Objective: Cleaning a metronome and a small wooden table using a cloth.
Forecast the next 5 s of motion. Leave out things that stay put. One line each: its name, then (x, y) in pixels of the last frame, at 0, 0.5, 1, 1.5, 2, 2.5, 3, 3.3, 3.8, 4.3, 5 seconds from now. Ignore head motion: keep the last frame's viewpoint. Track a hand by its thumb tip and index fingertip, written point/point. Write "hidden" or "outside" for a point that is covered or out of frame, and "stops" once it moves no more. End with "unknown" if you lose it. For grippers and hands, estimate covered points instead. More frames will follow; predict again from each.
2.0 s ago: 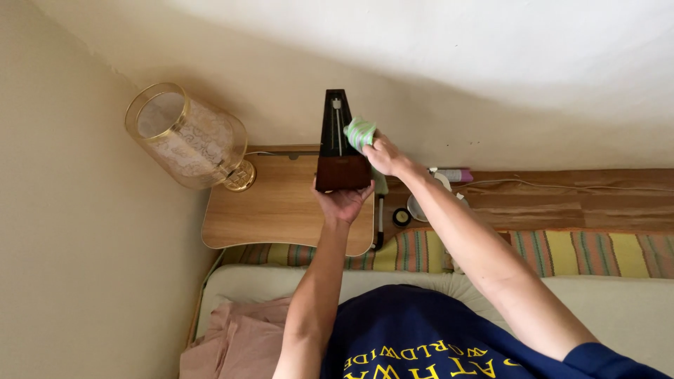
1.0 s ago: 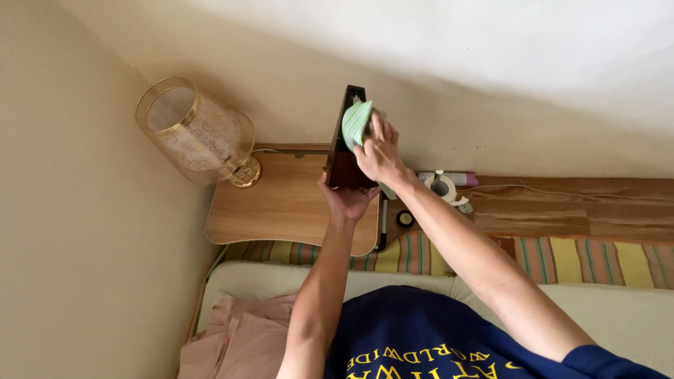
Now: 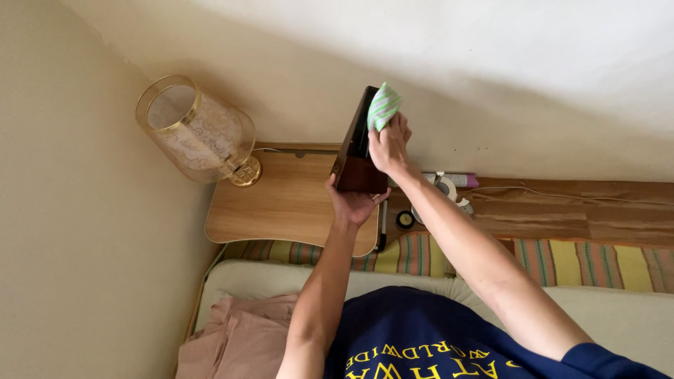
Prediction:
dark wooden metronome: (363, 147) (361, 147) (354, 142) (352, 145) (354, 143) (353, 146) (351, 147) (344, 146) (343, 151) (343, 151) (336, 140)
green striped cloth: (383, 107) (379, 103) (363, 129) (367, 133) (386, 138) (374, 147) (381, 144) (351, 160) (344, 162) (350, 157) (371, 151)
left hand: (333, 173)/(364, 162) (331, 173)/(362, 162) (328, 168)/(359, 154) (327, 171)/(355, 157) (323, 170)/(354, 156) (326, 171)/(355, 158) (321, 174)/(353, 160) (321, 174)/(349, 156) (321, 178)/(346, 161) (320, 179)/(348, 162) (310, 173)/(338, 155)
right hand: (370, 125)/(372, 116) (373, 123)/(374, 117) (364, 152)/(360, 143) (365, 155)/(363, 150) (383, 149)/(386, 156) (378, 153)/(379, 154) (383, 150)/(384, 153) (349, 178)/(353, 166) (339, 186)/(347, 166) (341, 181)/(354, 164) (358, 169)/(365, 159)

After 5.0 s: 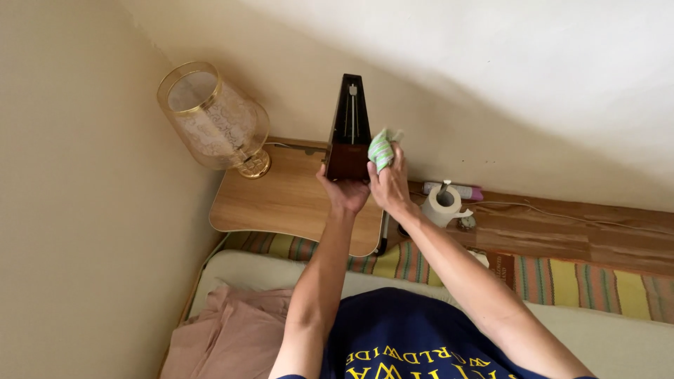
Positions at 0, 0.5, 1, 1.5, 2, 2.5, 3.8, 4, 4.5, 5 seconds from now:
dark wooden metronome: (350, 135) (340, 140) (348, 135) (342, 150) (337, 145) (344, 149) (315, 133) (315, 132) (315, 135) (339, 148)
green striped cloth: (382, 148) (354, 155) (348, 163) (358, 153) (350, 154) (363, 152) (337, 147) (336, 152) (359, 169) (367, 188)
left hand: (321, 164)/(350, 150) (317, 170)/(341, 156) (331, 178)/(340, 162) (323, 178)/(350, 164) (317, 174)/(344, 158) (320, 174)/(349, 161) (322, 166)/(329, 152) (322, 166)/(331, 152) (299, 175)/(324, 152) (303, 176)/(339, 161)
right hand: (369, 165)/(376, 156) (347, 184)/(349, 162) (334, 197)/(332, 173) (359, 178)/(363, 158) (351, 187)/(350, 165) (361, 173)/(367, 154) (339, 166)/(337, 148) (340, 174)/(338, 153) (368, 173)/(361, 166) (370, 163)/(354, 162)

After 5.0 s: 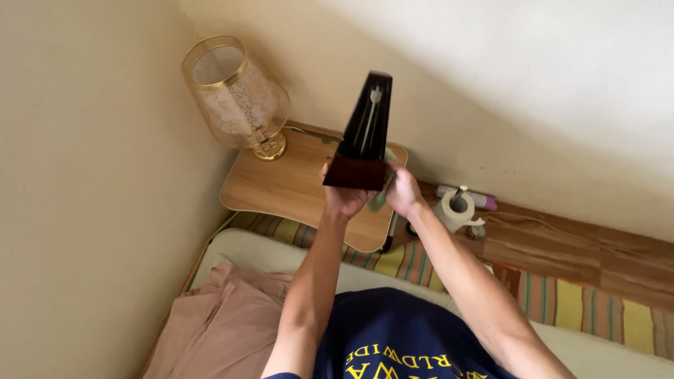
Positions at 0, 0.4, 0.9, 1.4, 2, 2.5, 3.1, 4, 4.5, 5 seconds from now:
dark wooden metronome: (363, 138) (344, 154) (364, 158) (365, 149) (323, 136) (314, 145) (315, 156) (320, 145) (323, 139) (323, 139)
green striped cloth: (384, 182) (374, 178) (378, 222) (372, 212) (351, 163) (342, 179) (340, 183) (346, 179) (352, 180) (372, 191)
left hand: (324, 162)/(361, 152) (319, 168)/(352, 168) (332, 176)/(359, 183) (329, 170)/(351, 171) (307, 167)/(323, 165) (306, 173)/(319, 172) (304, 174)/(313, 171) (321, 180)/(313, 161) (323, 184)/(316, 164) (354, 204)/(350, 190)
right hand: (392, 157)/(375, 155) (350, 210)/(357, 158) (366, 211)/(367, 179) (360, 198)/(372, 173) (331, 177)/(339, 167) (333, 180)/(340, 168) (331, 179)/(341, 175) (340, 172)/(346, 174) (348, 177)/(353, 175) (368, 212)/(374, 200)

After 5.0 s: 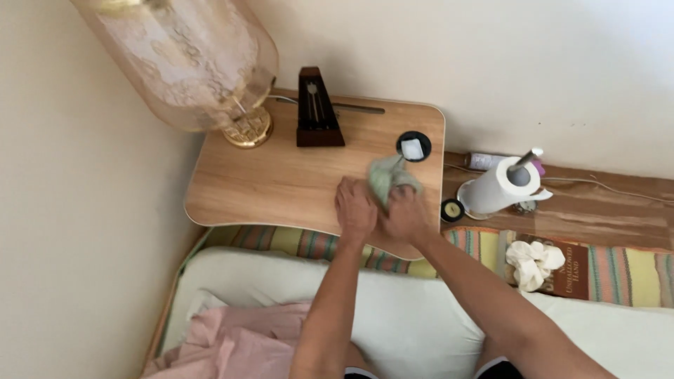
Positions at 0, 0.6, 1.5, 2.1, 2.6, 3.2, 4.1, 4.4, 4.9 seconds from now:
green striped cloth: (390, 178) (379, 183) (411, 158) (408, 127) (391, 107) (410, 109) (413, 191) (410, 211) (455, 234)
left hand: (367, 199)/(356, 179) (383, 201)/(384, 191) (410, 182)/(385, 166) (405, 181)/(400, 159) (404, 185)/(401, 162) (406, 187)/(401, 164) (384, 185)/(385, 177) (391, 186)/(387, 177) (444, 223)/(440, 208)
right hand: (389, 208)/(393, 190) (379, 226)/(376, 197) (419, 167)/(416, 145) (421, 132)/(410, 114) (373, 131)/(361, 117) (413, 133)/(408, 117) (388, 229)/(379, 210) (402, 246)/(387, 227) (458, 243)/(451, 230)

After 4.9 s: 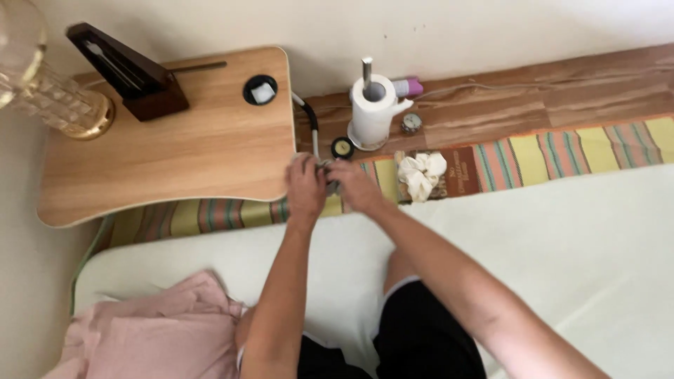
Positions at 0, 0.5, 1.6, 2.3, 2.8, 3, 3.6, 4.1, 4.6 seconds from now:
green striped cloth: (329, 177) (430, 144) (366, 189) (372, 187) (376, 189) (366, 183) stops
left hand: (321, 170)/(313, 156) (382, 178)/(382, 171) (362, 190)/(362, 183) (363, 187)/(360, 181) (362, 181)/(359, 177) (361, 164)/(358, 158) (360, 124)/(351, 117) (363, 80)/(348, 73) (362, 76)/(350, 70)
right hand: (340, 185)/(328, 175) (432, 140)/(430, 137) (365, 175)/(365, 173) (378, 168)/(377, 166) (384, 167)/(382, 163) (383, 149)/(381, 138) (386, 127)/(386, 106) (377, 118)/(383, 112) (374, 113)/(378, 113)

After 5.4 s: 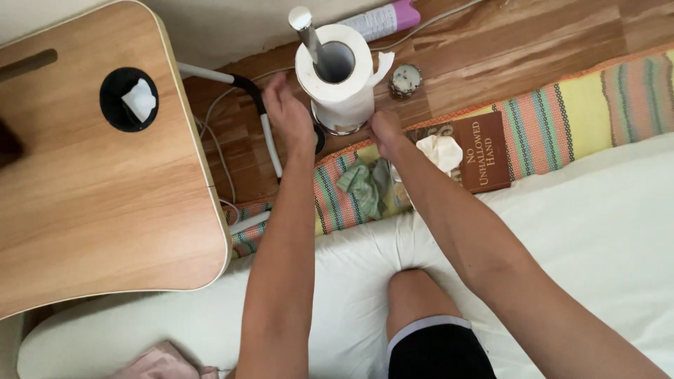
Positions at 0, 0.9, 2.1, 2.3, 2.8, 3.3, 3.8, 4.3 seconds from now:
paper towel roll on metal holder: (337, 80) (337, 72) (335, 82) (336, 79) (335, 68) (340, 71) (358, 49) (349, 25)
left hand: (281, 84)/(284, 73) (318, 105)/(315, 99) (312, 90)/(314, 100) (315, 93)/(320, 96) (301, 99)/(310, 93) (304, 97)/(312, 92) (318, 84)/(328, 80) (285, 81)/(297, 71)
right hand: (372, 118)/(365, 116) (367, 100)/(365, 95) (370, 91)/(355, 96) (371, 87)/(353, 100) (366, 82)/(351, 96) (368, 87)/(354, 92) (388, 68)/(375, 65) (389, 62)/(373, 56)

